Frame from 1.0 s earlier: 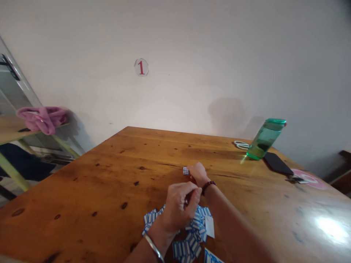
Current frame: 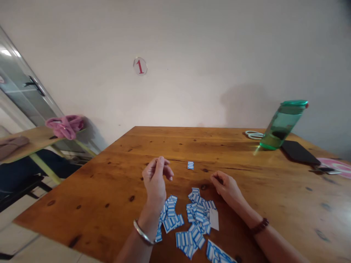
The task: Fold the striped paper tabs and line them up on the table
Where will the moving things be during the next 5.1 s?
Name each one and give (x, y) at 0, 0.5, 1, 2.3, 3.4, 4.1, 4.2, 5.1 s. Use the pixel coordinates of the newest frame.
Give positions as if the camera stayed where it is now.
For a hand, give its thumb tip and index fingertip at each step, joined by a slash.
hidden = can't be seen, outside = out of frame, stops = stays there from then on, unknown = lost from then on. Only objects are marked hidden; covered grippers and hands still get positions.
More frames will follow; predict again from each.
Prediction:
pile of blue-and-white striped paper tabs: (188, 221) (185, 220) (175, 218) (182, 216) (179, 219) stops
small stack of striped paper tabs: hidden hidden hidden hidden (189, 195) (189, 195) (190, 195) (187, 187)
left hand: (165, 158)/(169, 165) (197, 222)/(210, 210) (181, 245)/(181, 205) (180, 202)/(185, 201) (189, 198)/(192, 193) (186, 196)/(190, 193) (187, 196)/(191, 193) (189, 187)/(188, 186)
right hand: (211, 177)/(212, 183) (210, 177)/(211, 183) (211, 178)/(210, 183) (195, 212)/(193, 208) (204, 182)/(205, 187) (204, 179)/(206, 185) stops

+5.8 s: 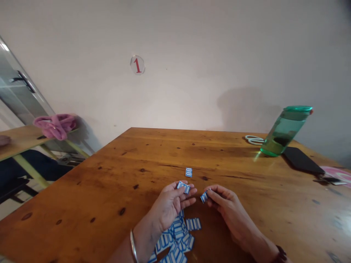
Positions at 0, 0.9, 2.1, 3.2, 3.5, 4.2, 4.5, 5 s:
small stack of striped paper tabs: (184, 188) (188, 193) (169, 177) (172, 177) (171, 182) (167, 178) (177, 183) (183, 191)
long striped paper tab: (205, 197) (204, 197) (205, 245) stops
striped paper tab: hidden hidden hidden hidden (179, 183) (192, 189) (197, 192) (200, 189)
left hand: (186, 186)/(186, 184) (191, 186)/(189, 191) (170, 174)/(168, 177) (173, 178)/(169, 177) (180, 182)/(178, 178) (167, 176)/(165, 175) (175, 180)/(173, 177) (182, 185)/(182, 183)
right hand: (207, 190)/(205, 194) (206, 192)/(207, 195) (196, 208)/(194, 212) (174, 185)/(177, 187) (180, 180)/(180, 182) (184, 201)/(179, 202) (194, 195)/(195, 193) (198, 189)/(200, 192)

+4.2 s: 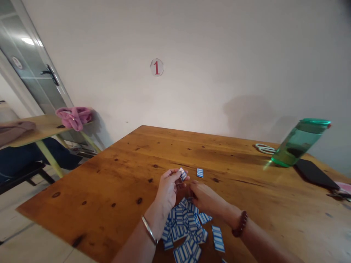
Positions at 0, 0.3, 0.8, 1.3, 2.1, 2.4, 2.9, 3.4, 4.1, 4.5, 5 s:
small stack of striped paper tabs: (182, 175) (191, 180) (197, 188) (201, 188) (205, 190) (207, 190) (205, 190) (206, 193) (193, 176) (187, 170) (186, 170)
striped paper tab: (205, 187) (210, 190) (213, 188) (212, 188) (208, 186) (207, 186) (206, 186) (206, 189) hidden hidden hidden
left hand: (182, 172)/(180, 171) (190, 177)/(188, 174) (197, 182)/(196, 180) (202, 182)/(199, 183) (212, 189)/(212, 189) (212, 190)/(211, 187) (208, 188)/(205, 186) (207, 191)/(207, 190) (195, 176)/(190, 177) (189, 171)/(184, 172) (187, 171)/(182, 172)
right hand: (196, 197)/(191, 198) (208, 193)/(208, 192) (212, 187)/(213, 190) (212, 188)/(215, 192) (209, 189)/(209, 201) (207, 191)/(210, 204) (209, 189)/(211, 205) (208, 190)/(208, 200) (210, 195)/(200, 192) (208, 213)/(189, 209) (216, 207)/(197, 201)

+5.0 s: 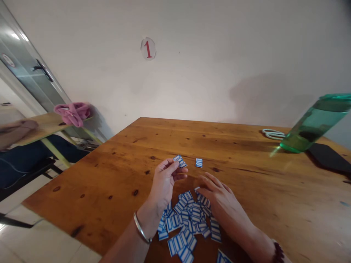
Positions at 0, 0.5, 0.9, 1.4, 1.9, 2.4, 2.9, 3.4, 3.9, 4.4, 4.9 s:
small stack of striped paper tabs: (180, 161) (177, 160) (168, 155) (167, 155) (168, 156) (170, 157) (174, 159) (175, 160) (178, 162) (193, 175) (196, 176)
striped paper tab: hidden hidden hidden hidden hidden hidden hidden hidden (181, 200) (202, 175) (206, 175)
left hand: (181, 163)/(177, 164) (178, 160)/(173, 162) (168, 156)/(164, 158) (166, 155)/(163, 157) (166, 157)/(165, 157) (169, 158)/(167, 159) (174, 160)/(171, 161) (175, 160)/(171, 162) (179, 163)/(175, 163) (193, 174)/(192, 176) (197, 175)/(194, 178)
right hand: (214, 197)/(195, 191) (208, 202)/(187, 196) (200, 203)/(184, 192) (185, 209)/(179, 201) (190, 209)/(179, 207) (180, 222)/(178, 210) (185, 215)/(178, 206) (185, 214)/(177, 211) (187, 206)/(178, 204) (205, 177)/(205, 171) (207, 176)/(209, 181)

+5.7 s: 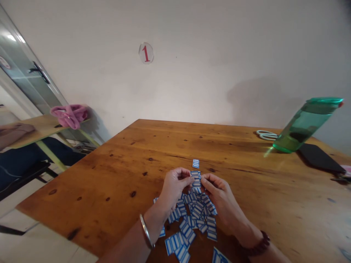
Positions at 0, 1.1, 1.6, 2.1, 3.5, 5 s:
pile of blue-and-white striped paper tabs: (189, 219) (189, 219) (189, 219) (189, 219) (179, 220) (195, 220)
small stack of striped paper tabs: (195, 178) (195, 180) (198, 180) (185, 168) (165, 158) (195, 177)
left hand: (197, 178)/(192, 177) (197, 180)/(192, 181) (199, 180)/(197, 181) (185, 168)/(183, 170) (165, 158)/(160, 160) (195, 176)/(191, 178)
right hand: (200, 177)/(199, 186) (199, 179)/(199, 188) (198, 180)/(197, 186) (196, 185)/(193, 185) (190, 215)/(180, 209) (199, 178)/(198, 179)

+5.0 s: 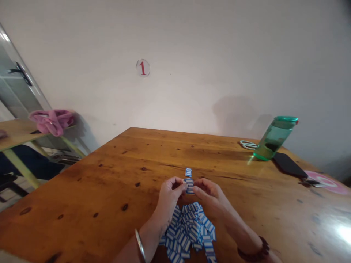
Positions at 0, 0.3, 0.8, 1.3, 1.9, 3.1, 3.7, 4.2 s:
small stack of striped paper tabs: (189, 186) (194, 188) (195, 190) (195, 190) (196, 191) (195, 191) (196, 190) (175, 176)
left hand: (189, 185)/(186, 187) (196, 188)/(194, 190) (197, 189)/(195, 193) (196, 190)/(192, 195) (194, 186)/(195, 197) (195, 190)/(197, 196) (199, 191)/(198, 194) (176, 174)/(174, 175)
right hand: (193, 186)/(192, 188) (194, 187)/(195, 192) (195, 189)/(195, 195) (197, 190)/(197, 194) (197, 188)/(198, 194) (197, 189)/(202, 196) (196, 190)/(198, 195) (201, 202)/(197, 204)

